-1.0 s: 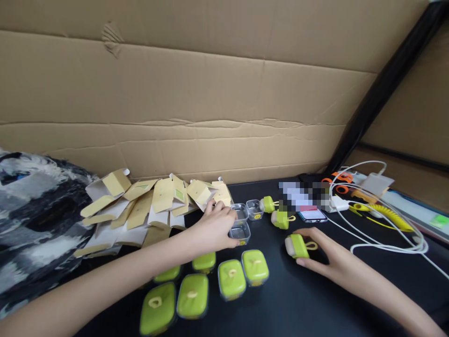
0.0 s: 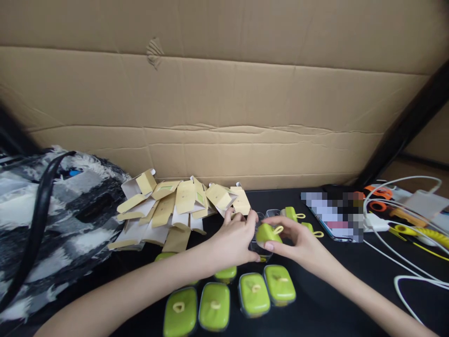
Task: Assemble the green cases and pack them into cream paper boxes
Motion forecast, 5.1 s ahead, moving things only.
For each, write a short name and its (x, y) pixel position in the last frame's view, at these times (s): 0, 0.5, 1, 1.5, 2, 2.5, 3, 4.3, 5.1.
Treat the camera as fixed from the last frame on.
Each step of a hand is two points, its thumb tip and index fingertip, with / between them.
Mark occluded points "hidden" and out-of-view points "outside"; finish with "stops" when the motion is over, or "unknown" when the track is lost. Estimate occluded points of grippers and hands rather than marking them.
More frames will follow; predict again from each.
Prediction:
green brush lid with loop: (267, 235) (265, 237) (262, 245) (296, 252) (303, 282) stops
clear plastic case base: (260, 249) (263, 253) (261, 257) (295, 264) (306, 300) stops
green brush lid with loop: (307, 229) (307, 229) (307, 229) (307, 229) (305, 231) (308, 237) (274, 229) (263, 241) (247, 258)
clear plastic case base: hidden hidden hidden (259, 221) (260, 221) (264, 242) (261, 245) (262, 252) (248, 271)
left hand: (261, 263)/(260, 227) (259, 258)/(261, 221) (256, 260)/(259, 220) (258, 233)/(261, 219) (260, 232)/(264, 208) (261, 259)/(269, 222) (258, 258)/(263, 201) (262, 241)/(259, 185) (254, 217)/(254, 184)
right hand: (263, 243)/(261, 224) (254, 248)/(253, 230) (259, 251)/(251, 237) (295, 254)/(282, 245) (315, 237)/(304, 226) (310, 248)/(299, 238) (276, 240)/(269, 217) (264, 251)/(255, 237) (262, 244)/(245, 238)

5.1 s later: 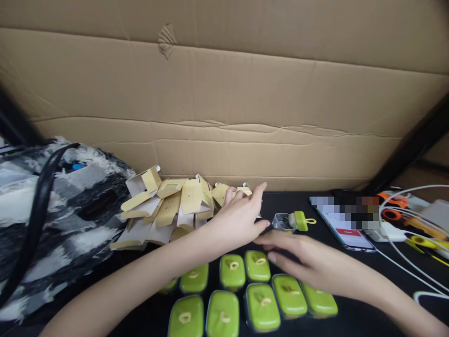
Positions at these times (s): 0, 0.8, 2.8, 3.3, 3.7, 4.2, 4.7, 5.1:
green brush lid with loop: (299, 221) (304, 204) hidden (313, 280) stops
clear plastic case base: (282, 223) (287, 234) hidden (283, 274) stops
green case with clear base: (168, 285) (168, 285) (168, 285) (168, 285) (168, 285) (168, 285) (168, 276) (270, 272)
green case with clear base: (186, 317) (186, 317) (186, 317) (194, 336) (200, 319) (196, 328) stops
green case with clear base: (223, 315) (223, 315) (223, 315) (223, 315) (228, 319) stops
left hand: (266, 221)/(266, 186) (285, 241)/(292, 207) (358, 254)/(325, 156) outside/(234, 264) outside/(206, 238) outside/(198, 257) (155, 295)/(174, 261) (270, 294)/(285, 249)
right hand: (275, 251)/(255, 243) (299, 206)/(295, 198) (277, 267)/(267, 248) (331, 327)/(303, 253) (319, 314)/(299, 253) (327, 321)/(316, 247) (332, 308)/(316, 245) (340, 275)/(342, 223)

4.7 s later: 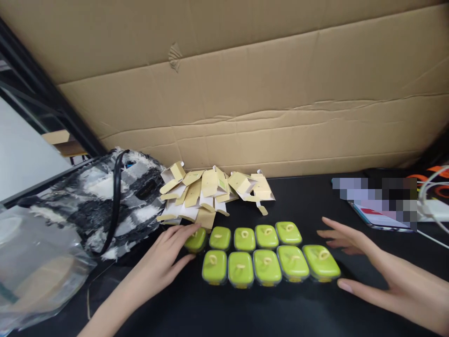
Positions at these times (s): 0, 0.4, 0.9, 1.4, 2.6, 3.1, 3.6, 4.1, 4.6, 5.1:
green brush lid with loop: (321, 260) (321, 260) (321, 260) (321, 260) (345, 241) (343, 236) stops
clear plastic case base: (324, 278) (324, 278) (324, 278) (323, 278) (346, 252) stops
green case with clear base: (196, 240) (265, 228) (317, 229) (315, 233) (323, 212) stops
green case with clear base: (215, 267) (215, 267) (215, 267) (219, 271) (250, 240) (248, 237) stops
green case with clear base: (241, 269) (241, 269) (241, 269) (241, 270) (271, 240) stops
cream paper box: (241, 184) (241, 184) (241, 184) (241, 184) (241, 184) (241, 184) (245, 187) (261, 206) (263, 234) (264, 240)
left hand: (189, 252)/(199, 230) (264, 244)/(276, 212) (332, 234)/(326, 225) (259, 264)/(247, 213) (275, 232)/(251, 204) (257, 173)/(253, 168) (255, 181)/(252, 176) (256, 246)/(250, 204) (265, 271)/(253, 236) (272, 290)/(255, 242)
right hand: (340, 273)/(327, 220) (346, 243)/(351, 196) (345, 241)/(343, 204) (325, 264)/(316, 215) (303, 228)/(288, 190) unknown

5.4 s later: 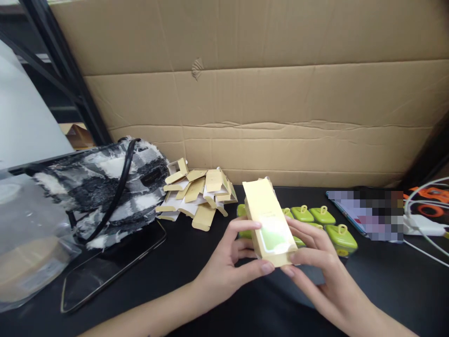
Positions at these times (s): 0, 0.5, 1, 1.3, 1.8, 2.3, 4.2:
cream paper box: (269, 223) (271, 225) (301, 169) (296, 187) (303, 178) stops
cream paper box: (264, 190) (264, 190) (264, 190) (264, 190) (265, 193) (262, 199) (275, 232)
left hand: (273, 274)/(260, 231) (274, 274)/(266, 239) (251, 241)/(237, 203) (248, 243)/(237, 211) (242, 233)/(236, 211) (249, 238)/(237, 205) (280, 294)/(269, 225)
right hand: (291, 264)/(287, 262) (288, 262)/(290, 230) (294, 172)/(301, 155) (294, 184)/(292, 173) (256, 182)/(257, 177) (259, 198)/(265, 173) (294, 270)/(285, 271)

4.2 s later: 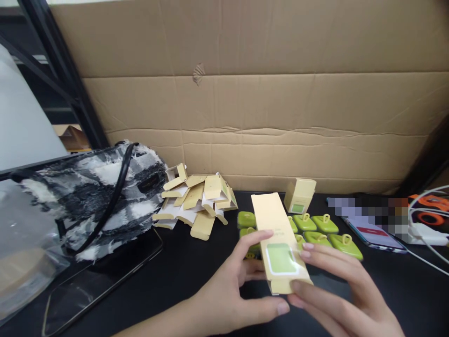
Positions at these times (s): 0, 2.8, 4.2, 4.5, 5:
cream paper box: (300, 196) (304, 188) (312, 188) stops
cream paper box: (279, 243) (291, 186) stops
cream paper box: (215, 188) (215, 188) (240, 186) (254, 200) (255, 212)
left hand: (288, 316)/(274, 237) (296, 180)/(289, 175) (247, 195)/(222, 169) (256, 235)/(244, 189) (260, 253)/(255, 208)
right hand: (302, 287)/(292, 289) (312, 177)/(312, 169) (257, 194)/(246, 183) (270, 287)/(264, 232) (283, 266)/(262, 257)

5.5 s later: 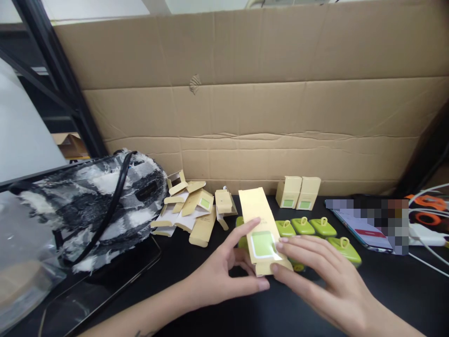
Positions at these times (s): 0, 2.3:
cream paper box: (262, 231) (277, 188)
cream paper box: (224, 202) (245, 182)
left hand: (268, 285)/(259, 221) (245, 193)/(244, 172)

